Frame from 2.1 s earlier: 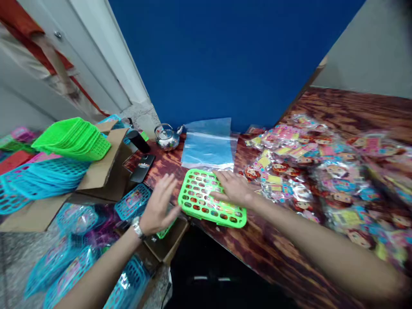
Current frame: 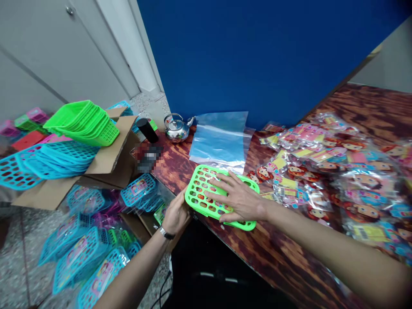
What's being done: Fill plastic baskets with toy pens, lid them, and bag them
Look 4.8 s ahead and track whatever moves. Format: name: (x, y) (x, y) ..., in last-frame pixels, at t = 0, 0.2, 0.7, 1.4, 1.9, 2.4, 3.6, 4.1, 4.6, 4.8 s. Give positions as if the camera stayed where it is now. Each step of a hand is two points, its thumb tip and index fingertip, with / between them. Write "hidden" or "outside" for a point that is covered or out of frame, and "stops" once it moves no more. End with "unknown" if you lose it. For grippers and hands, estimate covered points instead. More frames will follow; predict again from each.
left hand: (188, 195)/(192, 185) (195, 211)/(188, 188) (201, 217)/(213, 213) (214, 220)/(215, 218) (215, 209)/(220, 194) (221, 209)/(225, 195) (236, 221)/(237, 193) (232, 218)/(237, 194) stops
right hand: (220, 221)/(206, 195) (220, 221)/(205, 195) (219, 223)/(205, 194) (217, 219)/(206, 191) (225, 193)/(212, 179) (227, 172)/(222, 171) (218, 172)/(215, 175) (241, 179)/(234, 181) (236, 176)/(235, 180) (239, 179)/(233, 177)

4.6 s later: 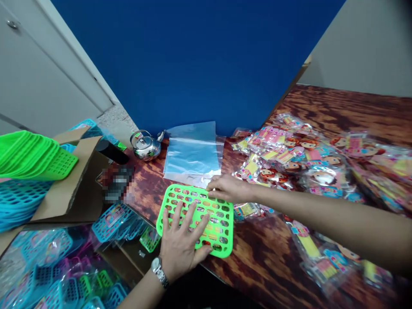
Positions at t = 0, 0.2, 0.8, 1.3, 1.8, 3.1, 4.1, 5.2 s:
left hand: (209, 242)/(210, 215) (208, 241)/(210, 215) (214, 252)/(210, 213) (212, 249)/(209, 213) (201, 238)/(210, 215) (201, 239)/(207, 215) (203, 244)/(208, 203) (204, 245)/(206, 203)
right hand: (208, 194)/(208, 197) (211, 197)/(206, 195) (209, 193)/(203, 192) (209, 191)/(199, 190) (199, 191)/(198, 190) (193, 188)/(199, 192) (222, 185)/(227, 196) (192, 203)/(186, 193)

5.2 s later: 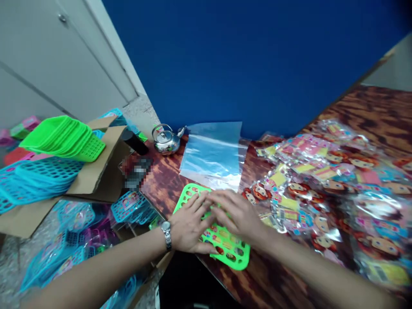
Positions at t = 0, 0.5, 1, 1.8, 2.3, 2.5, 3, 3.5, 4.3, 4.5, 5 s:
green plastic basket with lid and toy pens: (212, 226) (215, 225) (215, 226) (207, 221) (214, 244) (217, 243) (224, 239) stops
clear plastic bag: (212, 157) (212, 157) (212, 157) (212, 157) (212, 157) (212, 157) (209, 154) (209, 154) (209, 162) (210, 166) (211, 170)
left hand: (216, 253)/(222, 210) (215, 253)/(220, 208) (222, 259)/(221, 220) (206, 249)/(210, 223) (192, 194)/(194, 187) (193, 194)/(198, 192) (205, 181)/(208, 185) (199, 168)/(195, 160) (196, 153)/(204, 154) (191, 156)/(202, 155) (178, 143)/(182, 140)
right hand: (208, 208)/(202, 196) (179, 185)/(190, 189) (165, 231)/(169, 218) (193, 199)/(186, 185) (229, 192)/(228, 186) (222, 185)/(225, 178) (226, 172)/(230, 179) (230, 169)/(235, 177) (216, 170)/(214, 154) (236, 163)/(230, 159) (247, 151)/(235, 144)

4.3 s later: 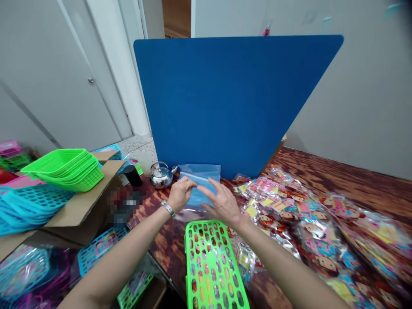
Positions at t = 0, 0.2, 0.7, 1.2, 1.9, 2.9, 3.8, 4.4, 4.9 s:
clear plastic bag: (200, 194) (200, 198) (202, 200) (202, 200) (213, 197) (206, 203) (204, 170) (202, 204) (200, 209)
left hand: (191, 185)/(197, 186) (188, 187)/(196, 187) (181, 176)/(183, 174) (185, 181)/(188, 177) (197, 215)/(199, 216) (186, 209)/(199, 189) (170, 195)/(173, 180) (182, 216)/(184, 202) (182, 217)/(184, 206)
right hand: (206, 199)/(204, 186) (220, 194)/(216, 192) (226, 185)/(219, 179) (213, 181)/(215, 184) (221, 171)/(223, 180) (224, 213)/(216, 207) (252, 189)/(240, 179) (221, 209)/(214, 199) (214, 210)/(209, 202)

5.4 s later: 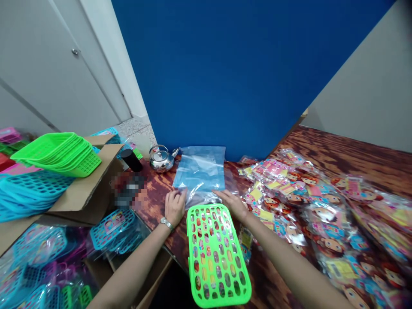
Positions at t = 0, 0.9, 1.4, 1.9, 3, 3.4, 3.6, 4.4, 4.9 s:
green plastic basket with lid and toy pens: (216, 252) (219, 264) (218, 270) (217, 269) (218, 262) stops
clear plastic bag: (203, 194) (208, 204) (207, 205) (208, 206) (209, 203) (209, 203) (210, 202) (215, 205) (211, 210)
left hand: (184, 199)/(185, 189) (196, 214)/(191, 201) unknown
right hand: (221, 199)/(212, 191) (225, 218)/(221, 204) (226, 216)/(221, 206) (229, 216)/(222, 205) (225, 214)/(226, 212) (227, 208)/(226, 212) (229, 210)/(225, 213) (229, 213)/(223, 213) (242, 233)/(227, 225)

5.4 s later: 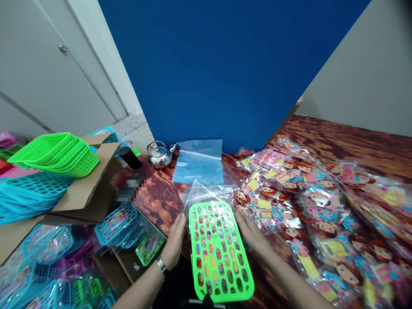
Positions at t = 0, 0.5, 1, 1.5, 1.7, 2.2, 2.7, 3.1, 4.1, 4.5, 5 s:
green plastic basket with lid and toy pens: (219, 250) (219, 257) (215, 267) (218, 263) (197, 229) (189, 226) (188, 227) (190, 223) (200, 217) (211, 212) (218, 206)
clear plastic bag: (210, 203) (209, 208) (204, 219) (208, 211) (194, 191) (193, 189) (194, 188) (199, 188) (202, 201) (209, 207) (210, 217)
left hand: (184, 214)/(190, 210) (189, 224)/(203, 221) (193, 255)/(203, 244) (194, 248)/(195, 228) (180, 221)/(197, 222) (168, 217)/(187, 219) (168, 217)/(186, 217) (166, 215)/(186, 210) (183, 215)/(186, 205) (183, 221)/(183, 200) (184, 212)/(191, 207)
right hand: (237, 211)/(231, 209) (241, 223)/(217, 221) (237, 251)/(219, 242) (242, 254)/(227, 238) (237, 223)/(225, 207) (218, 210)/(212, 208) (220, 208)/(214, 193) (224, 218)/(215, 210) (226, 250)/(231, 210) (233, 234)/(234, 207) (236, 231)/(232, 208)

